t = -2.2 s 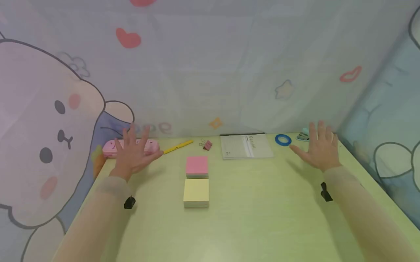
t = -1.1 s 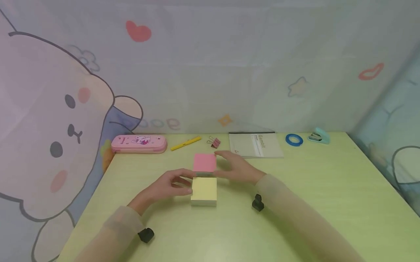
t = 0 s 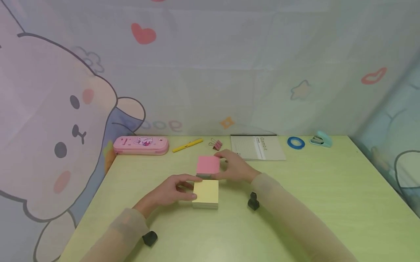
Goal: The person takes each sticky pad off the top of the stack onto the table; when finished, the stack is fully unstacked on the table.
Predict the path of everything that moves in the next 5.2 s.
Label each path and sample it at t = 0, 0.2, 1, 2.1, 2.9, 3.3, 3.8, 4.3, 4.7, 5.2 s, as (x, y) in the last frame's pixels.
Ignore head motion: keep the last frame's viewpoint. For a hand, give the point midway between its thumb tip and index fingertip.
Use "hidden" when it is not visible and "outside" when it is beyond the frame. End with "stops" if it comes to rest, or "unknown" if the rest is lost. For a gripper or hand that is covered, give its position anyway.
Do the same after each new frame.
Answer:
pink sticky pad: (209, 164) (213, 161) (234, 175) (229, 174) stops
green sticky pad: hidden (205, 168) (205, 168) (205, 168) (207, 168) (207, 167) (222, 164) (256, 169) (257, 174) (252, 174)
right hand: (211, 164) (216, 161) (235, 172) (228, 169) (210, 165) (209, 164) (223, 161) (253, 166) (252, 171) (245, 170)

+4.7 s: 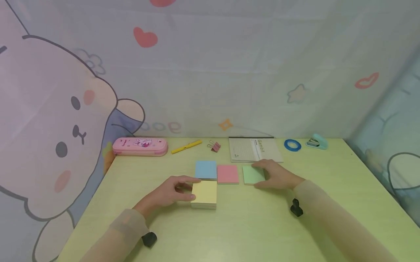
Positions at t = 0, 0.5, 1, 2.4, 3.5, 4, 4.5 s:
blue sticky pad: (206, 170) (206, 170) (206, 170) (206, 169) (272, 170) (273, 175) (271, 174)
right hand: (249, 172) (243, 171) (238, 167) (204, 166) (265, 168) (265, 172) (263, 171)

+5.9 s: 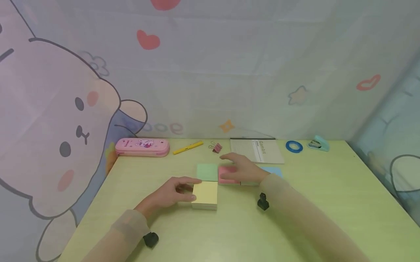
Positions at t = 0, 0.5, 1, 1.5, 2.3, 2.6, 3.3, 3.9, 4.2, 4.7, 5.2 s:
green sticky pad: (207, 172) (207, 172) (207, 171) (227, 163) (290, 170) (295, 173) stops
right hand: (219, 164) (207, 169) (206, 169) (225, 162) (283, 166) (288, 170) (282, 173) (268, 162) (235, 172) (210, 187) (209, 189)

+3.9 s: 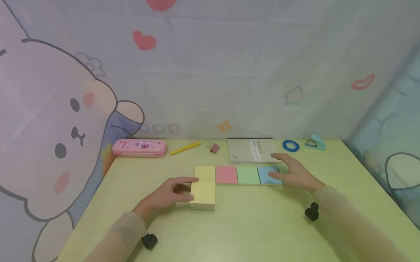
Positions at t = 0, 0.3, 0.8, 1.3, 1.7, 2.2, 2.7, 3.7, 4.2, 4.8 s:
yellow sticky pad: (203, 193) (203, 193) (203, 193) (203, 192) (208, 189) (235, 184) (238, 199) (228, 198) stops
right hand: (265, 162) (232, 172) (208, 188) (206, 189) (211, 186) (234, 182) (236, 196) (227, 195) (212, 186) (201, 189)

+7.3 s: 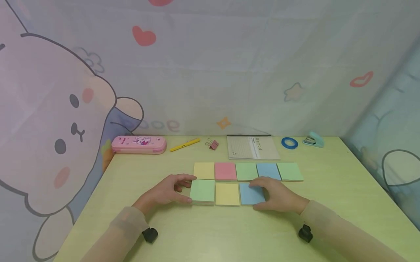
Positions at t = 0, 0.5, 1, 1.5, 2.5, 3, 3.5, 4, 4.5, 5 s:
green sticky pad: (202, 190) (202, 190) (202, 190) (202, 190) (204, 189) (246, 183) (283, 187) (280, 194) stops
right hand: (247, 192) (247, 193) (241, 185) (210, 185) (202, 186) (241, 180) (274, 184) (272, 191) stops

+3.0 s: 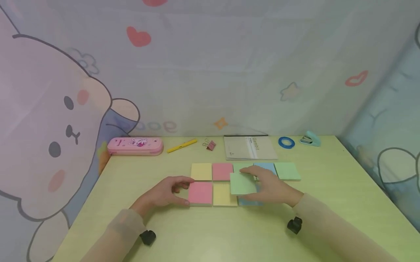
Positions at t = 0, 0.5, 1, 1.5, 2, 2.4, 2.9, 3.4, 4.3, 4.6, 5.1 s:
green sticky pad: (243, 183) (280, 187) (277, 194) stops
pink sticky pad: (200, 193) (200, 193) (200, 193) (200, 193) (200, 193) (200, 193) (200, 193) (200, 192) (225, 187) (259, 181) (301, 188)
right hand: (238, 180) (271, 184) (270, 191) (268, 191) (268, 191) (267, 182) (218, 185) (201, 190) (224, 183) (255, 179) (293, 185)

